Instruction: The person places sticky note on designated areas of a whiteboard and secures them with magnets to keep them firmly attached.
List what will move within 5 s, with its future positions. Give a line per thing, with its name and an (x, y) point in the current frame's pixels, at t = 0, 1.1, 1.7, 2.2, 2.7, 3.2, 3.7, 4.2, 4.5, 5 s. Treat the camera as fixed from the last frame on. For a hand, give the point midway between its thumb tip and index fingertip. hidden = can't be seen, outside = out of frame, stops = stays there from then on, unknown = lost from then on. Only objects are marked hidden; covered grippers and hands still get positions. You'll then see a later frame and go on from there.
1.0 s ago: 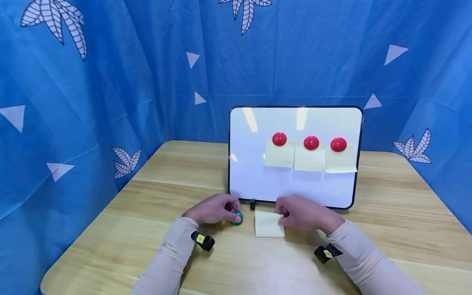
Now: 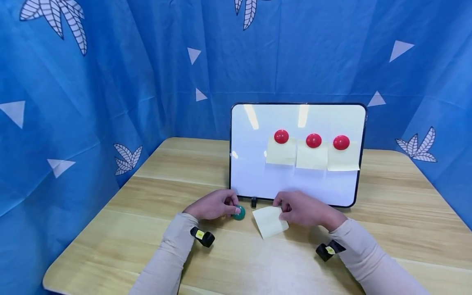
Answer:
pale yellow sticky note: (270, 221) (270, 216) (269, 212) (269, 206) (269, 203) (270, 198) (270, 196) (268, 188) (268, 180) (265, 171)
round green magnet: (238, 212) (239, 209) (239, 208) (240, 207) (239, 204) (238, 202) stops
left hand: (235, 210) (235, 205) (235, 205) (235, 204) (237, 200) (236, 200) (235, 200) stops
right hand: (275, 213) (273, 208) (274, 205) (274, 200) (274, 199) (276, 195) (276, 193) (275, 186) (275, 177) (272, 167)

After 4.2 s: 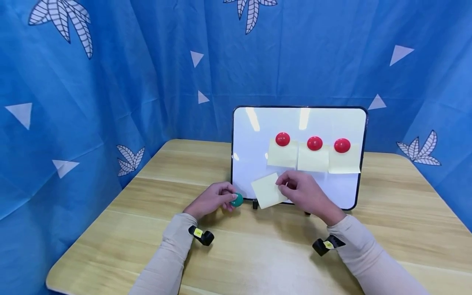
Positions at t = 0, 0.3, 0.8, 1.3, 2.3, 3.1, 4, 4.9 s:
pale yellow sticky note: (269, 190) (270, 182) (267, 173) (263, 164) (256, 152) stops
round green magnet: (237, 200) (237, 200) (237, 201) (236, 201) (236, 199) (246, 190) (241, 162) (242, 147)
left hand: (234, 197) (235, 197) (235, 198) (235, 198) (234, 196) (244, 189) (237, 158) (237, 142)
right hand: (276, 187) (276, 179) (273, 169) (269, 159) (262, 151) (260, 151) stops

